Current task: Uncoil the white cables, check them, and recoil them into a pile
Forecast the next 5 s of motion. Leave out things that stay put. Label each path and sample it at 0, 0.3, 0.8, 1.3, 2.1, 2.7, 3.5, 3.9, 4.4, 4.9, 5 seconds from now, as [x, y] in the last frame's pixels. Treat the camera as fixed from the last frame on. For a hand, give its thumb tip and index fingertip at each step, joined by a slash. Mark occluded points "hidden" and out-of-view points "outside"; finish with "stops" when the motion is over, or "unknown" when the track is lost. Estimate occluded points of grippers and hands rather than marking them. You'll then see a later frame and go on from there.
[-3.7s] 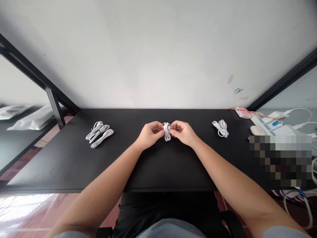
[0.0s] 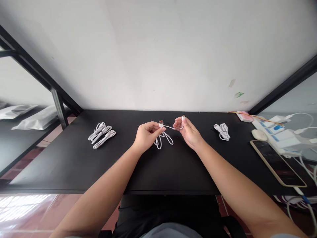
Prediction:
white USB cable: [164, 135] [165, 135] [166, 129] [163, 122] [163, 122] [166, 133] [163, 136] [164, 133] [163, 127] [168, 121] [169, 121]
left hand: [166, 129]/[163, 129] [166, 129]/[163, 129] [162, 127]/[163, 123] [161, 128]/[165, 125] [161, 128]/[165, 125] [152, 125]/[153, 125] [152, 132]/[146, 134] [158, 126]/[153, 133] [145, 116]/[143, 124] [122, 108]/[128, 114] [118, 108]/[124, 113]
right hand: [184, 118]/[176, 121] [183, 119]/[175, 121] [179, 124]/[176, 121] [179, 125]/[175, 122] [179, 125]/[175, 123] [181, 122]/[179, 127] [178, 129]/[173, 130] [169, 140]/[178, 136] [186, 118]/[191, 123] [222, 105]/[213, 111] [230, 104]/[221, 114]

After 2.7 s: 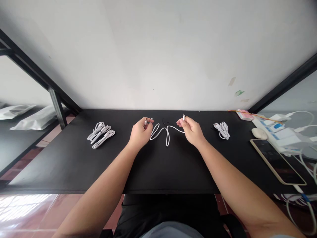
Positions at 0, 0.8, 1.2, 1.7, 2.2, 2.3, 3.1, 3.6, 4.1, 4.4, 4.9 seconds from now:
white USB cable: [165, 132] [162, 135] [163, 132] [162, 126] [168, 120] [168, 120] [163, 134] [163, 133] [164, 134] [163, 134] [162, 137]
left hand: [151, 124]/[152, 124] [151, 131]/[146, 133] [157, 125]/[152, 132] [144, 115]/[142, 123] [120, 108]/[127, 113] [116, 107]/[123, 113] [122, 107]/[127, 115] [123, 108]/[128, 116] [154, 134]/[145, 131] [146, 134]/[144, 129] [156, 132]/[153, 129]
right hand: [180, 120]/[178, 126] [178, 128]/[173, 129] [168, 139]/[177, 135] [186, 117]/[191, 122] [222, 103]/[213, 109] [230, 102]/[221, 113] [203, 108]/[195, 122] [204, 108]/[195, 122] [180, 124]/[184, 133] [172, 132]/[177, 134] [171, 136]/[177, 139]

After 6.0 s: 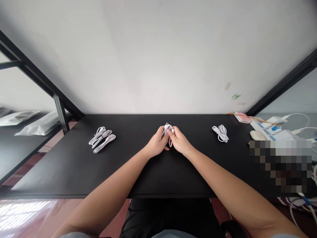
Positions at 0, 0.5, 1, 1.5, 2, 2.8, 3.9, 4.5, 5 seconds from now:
white USB cable: [168, 132] [171, 132] [164, 132] [159, 129] [153, 126] [161, 131] stops
black twist tie: hidden hidden hidden [166, 127] [169, 116] [160, 132] stops
left hand: [171, 133]/[171, 130] [171, 141]/[173, 133] [167, 136]/[167, 140] unknown
right hand: [167, 129]/[167, 132] [166, 130]/[168, 131] [164, 134]/[165, 132] [172, 130]/[170, 127] [171, 122]/[172, 124] [163, 132]/[161, 135] [167, 131]/[164, 132] [165, 132]/[162, 128] [165, 130]/[162, 135]

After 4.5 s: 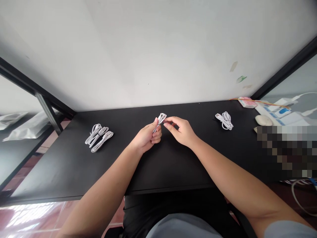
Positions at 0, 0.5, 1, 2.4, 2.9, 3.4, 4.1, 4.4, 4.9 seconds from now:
left hand: [158, 117]/[157, 131] [158, 117]/[160, 131] [161, 119]/[161, 128] [161, 120]/[159, 127] [162, 120]/[162, 127] [158, 119]/[157, 127] [160, 120]/[159, 128] [161, 120]/[162, 127] [160, 119]/[163, 125]
right hand: [165, 125]/[162, 121] [165, 123]/[163, 128] [164, 129]/[164, 134] [164, 126]/[166, 126] [163, 127]/[165, 127] [163, 128]/[159, 129] [165, 127]/[164, 128] [164, 125]/[166, 126] [164, 126]/[168, 125]

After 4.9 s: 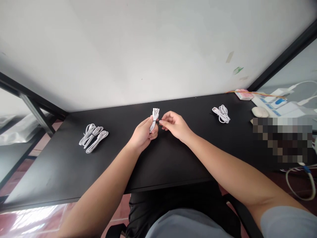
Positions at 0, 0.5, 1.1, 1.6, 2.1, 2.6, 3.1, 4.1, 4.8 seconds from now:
right hand: [159, 122]/[164, 122] [157, 127]/[154, 121] [160, 125]/[155, 126] [161, 123]/[159, 126] [158, 124]/[158, 124] [161, 122]/[163, 121] [160, 128]/[157, 124] [161, 123]/[159, 117] [161, 122]/[163, 122]

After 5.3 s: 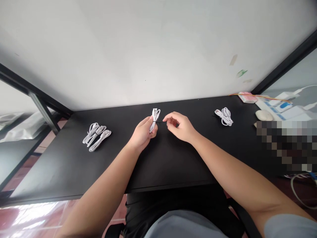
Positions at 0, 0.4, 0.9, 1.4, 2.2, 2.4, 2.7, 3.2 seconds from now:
white USB cable: [155, 120] [155, 120] [156, 120] [155, 119] [175, 117] [187, 117] [196, 121] [190, 129]
black twist tie: [157, 122] [157, 122] [157, 122] [155, 121] [174, 119] [187, 118] [198, 122] [190, 130]
left hand: [156, 115]/[155, 123] [156, 116]/[156, 123] [156, 116]/[156, 123] [155, 116]/[156, 120] [166, 124]/[168, 123] [165, 125]/[165, 128] [166, 128]/[164, 132] [166, 128]/[164, 132]
right hand: [167, 126]/[164, 123] [162, 127]/[160, 124] [166, 121]/[166, 120] [164, 122]/[166, 125] [174, 116]/[181, 111] [186, 117]/[195, 110] [199, 123]/[209, 114] [193, 134]/[194, 130]

